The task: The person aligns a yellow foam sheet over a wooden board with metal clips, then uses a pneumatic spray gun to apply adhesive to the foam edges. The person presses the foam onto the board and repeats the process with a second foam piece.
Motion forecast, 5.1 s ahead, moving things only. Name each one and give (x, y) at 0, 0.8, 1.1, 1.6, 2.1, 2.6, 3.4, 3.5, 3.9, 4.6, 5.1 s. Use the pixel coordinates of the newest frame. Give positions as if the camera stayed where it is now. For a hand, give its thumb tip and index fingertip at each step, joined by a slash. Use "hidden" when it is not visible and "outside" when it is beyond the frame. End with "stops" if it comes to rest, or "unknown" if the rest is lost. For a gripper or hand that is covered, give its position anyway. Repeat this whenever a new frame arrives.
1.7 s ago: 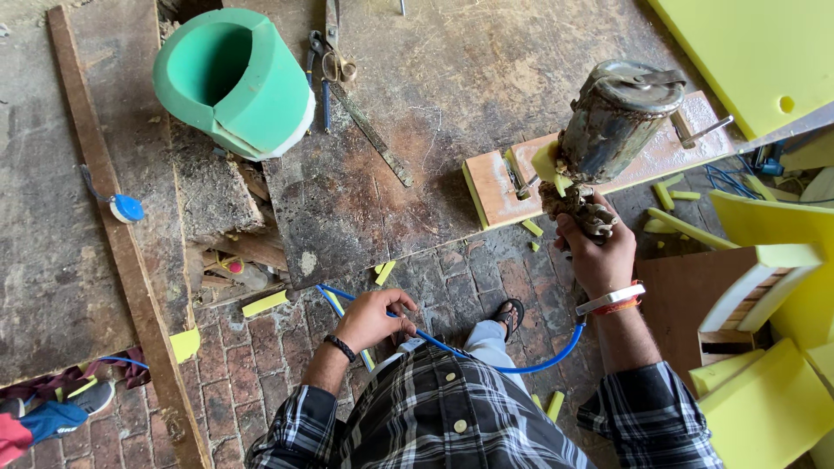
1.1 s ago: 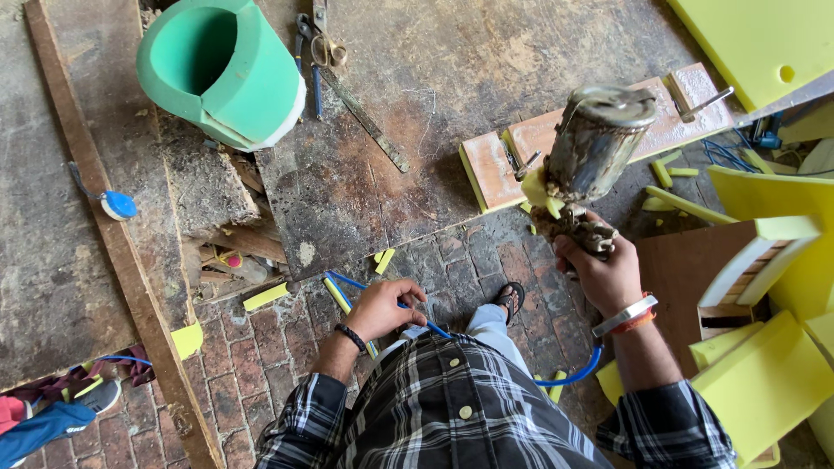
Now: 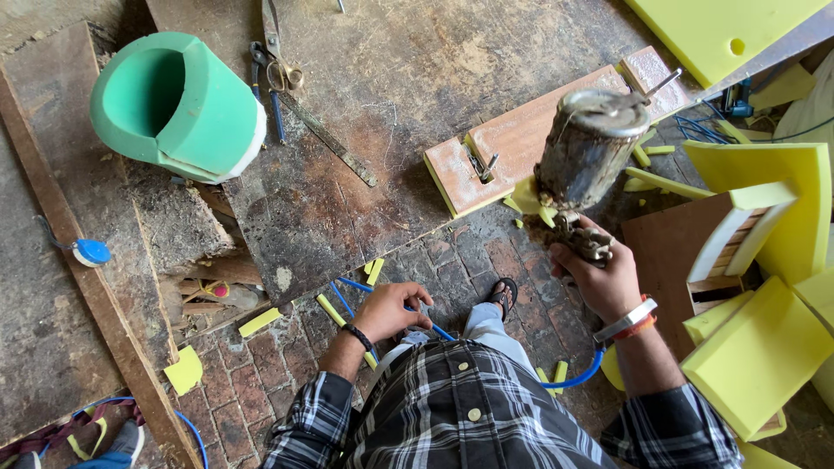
metal spray gun with cup: (576, 182) (706, 125) (738, 118) (805, 98) outside (570, 94) (280, 172) (282, 171) (273, 179) (264, 181) (264, 181)
blue air hose: (446, 335) (490, 319) (514, 306) (572, 309) (581, 308) (480, 293) (339, 331) (341, 328) (281, 351) stops
left hand: (432, 327)/(427, 305) (473, 304)/(466, 282) (506, 293)/(499, 273) (535, 282)/(527, 263) (538, 283)/(528, 264) (524, 257)/(506, 210) (321, 294)/(313, 278) (317, 293)/(311, 278) (323, 272)/(321, 264) (311, 228)/(279, 213) (417, 161)/(420, 155)
right hand: (555, 246)/(562, 215) (641, 197)/(647, 171) (670, 193)/(675, 165) (718, 174)/(729, 146) (753, 164)/(761, 144) (526, 180)/(541, 134) (303, 212)/(311, 182) (302, 210)/(313, 179) (298, 224)/(313, 178) (315, 228)/(323, 193) (516, 134)/(513, 125)

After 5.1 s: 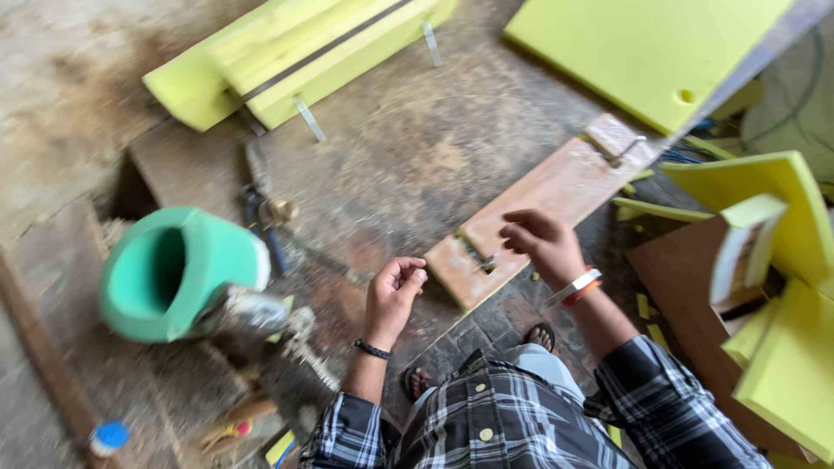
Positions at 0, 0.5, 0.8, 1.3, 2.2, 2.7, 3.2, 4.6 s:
yellow foam sheet with two holes: (645, 39) (645, 39) (646, 20) outside (488, 140) (498, 142) (487, 158) (475, 160)
left hand: (422, 272)/(423, 265) (555, 190)/(553, 188) (572, 193)/(566, 192) (626, 137)/(583, 142) (476, 236)/(458, 225) (461, 270)/(429, 258) stops
right hand: (510, 229)/(505, 218) (680, 104)/(692, 104) (691, 73)/(680, 95) (704, 21)/(692, 9) (675, 71)/(650, 66) (655, 109)/(638, 96) (678, 92)/(647, 97) (644, 130)/(638, 117)

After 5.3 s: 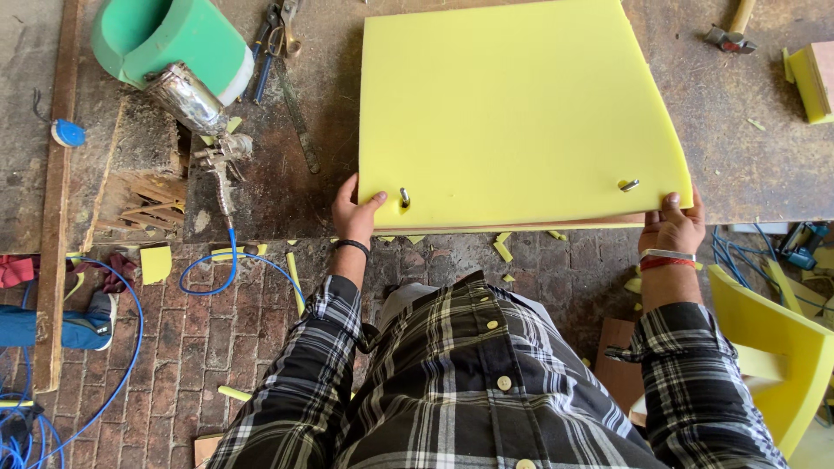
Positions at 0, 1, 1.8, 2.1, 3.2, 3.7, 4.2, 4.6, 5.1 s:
left hand: (388, 187)/(363, 164) (388, 185)/(360, 168) (384, 191)/(363, 173) (382, 189)/(363, 173) (385, 189)/(359, 164) (404, 177)/(389, 139) (539, 178)/(522, 145) (536, 191)/(522, 150) (582, 197)/(585, 161)
right hand: (679, 179)/(692, 162) (667, 180)/(685, 166) (666, 180)/(682, 168) (667, 181)/(682, 170) (666, 180)/(683, 169) (654, 183)/(669, 179) (646, 194)/(665, 190) (631, 213)/(647, 208) (631, 211)/(640, 216)

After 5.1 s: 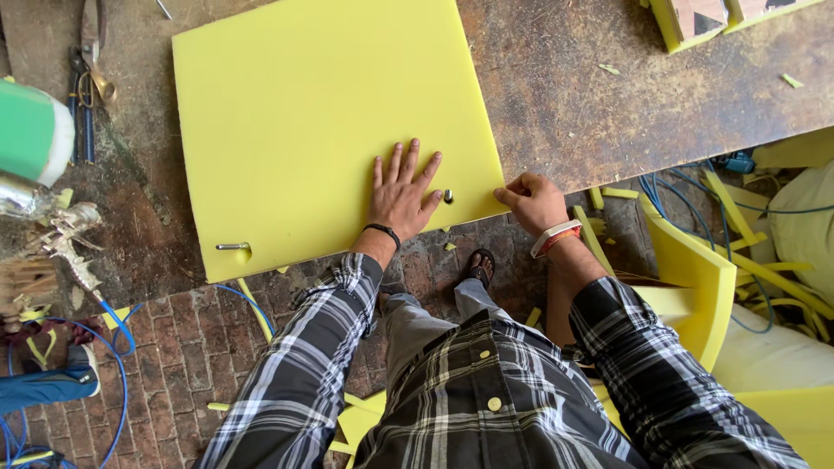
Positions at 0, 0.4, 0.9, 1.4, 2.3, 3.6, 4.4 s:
left hand: (442, 190)/(439, 149) (437, 191)/(437, 149) (437, 194)/(435, 154) (441, 199)/(439, 156) (373, 223)/(341, 186) (259, 231)/(214, 209) (272, 207)/(252, 182)
right hand: (494, 193)/(509, 194) (494, 194)/(501, 197) (478, 169)/(496, 156) (448, 167)/(478, 113) (428, 163)/(446, 129) (287, 221)/(265, 197) (290, 227)/(266, 200)

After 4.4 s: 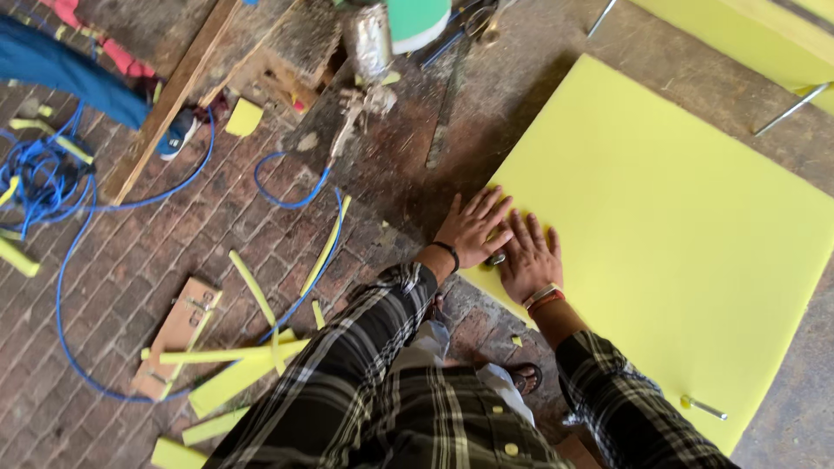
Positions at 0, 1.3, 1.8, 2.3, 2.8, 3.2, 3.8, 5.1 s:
left hand: (509, 234)/(508, 197) (552, 327)/(558, 277) (555, 343)/(548, 288) (569, 343)/(550, 277) (572, 329)/(550, 268) (609, 370)/(606, 286) (608, 373)/(601, 288) (628, 381)/(640, 326)
right hand: (499, 257)/(503, 219) (549, 303)/(585, 270) (538, 309)/(568, 276) (573, 335)/(604, 300) (577, 338)/(605, 300) (715, 357)/(765, 344) (687, 350)/(737, 336) (643, 390)/(683, 370)

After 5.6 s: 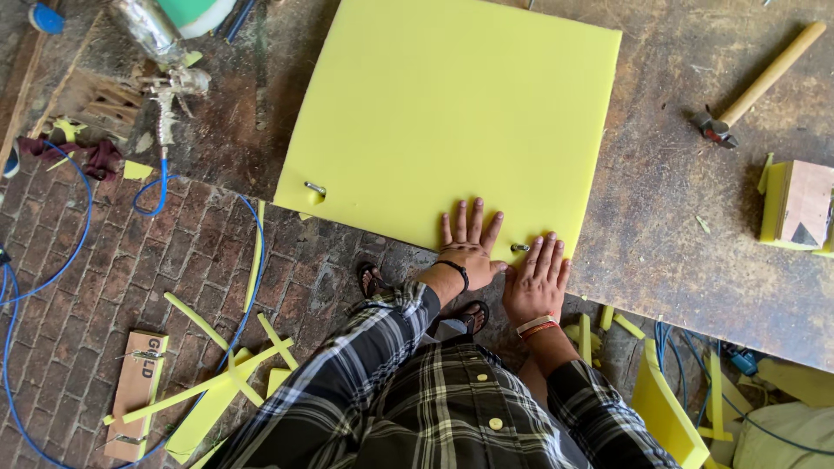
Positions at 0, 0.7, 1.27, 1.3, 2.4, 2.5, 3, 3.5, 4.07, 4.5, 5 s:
yellow foam sheet with two holes: (450, 128) (450, 128) (450, 128) (450, 128) (450, 128) (450, 128) (450, 128) (450, 128) (450, 128) (452, 131) (442, 108)
wooden board with metal clips: hidden hidden hidden hidden hidden hidden hidden hidden hidden (444, 253) (408, 221)
left hand: (503, 263)/(497, 213) (420, 230)/(403, 189) (412, 243)/(401, 189) (402, 245)/(394, 188) (356, 239)/(364, 202) (337, 219)/(348, 193) (338, 252)/(350, 184) (343, 259)/(351, 182) (338, 229)/(337, 179) (314, 172)/(314, 169) (278, 114)/(331, 125)
right hand: (511, 268)/(543, 238) (408, 273)/(411, 212) (410, 268)/(411, 204) (410, 267)/(411, 203) (370, 248)/(370, 180) (368, 244)/(372, 177) (351, 166)/(346, 137) (335, 162)/(333, 139) (380, 197)/(372, 186) (389, 245)/(388, 212) (435, 211)/(439, 173)

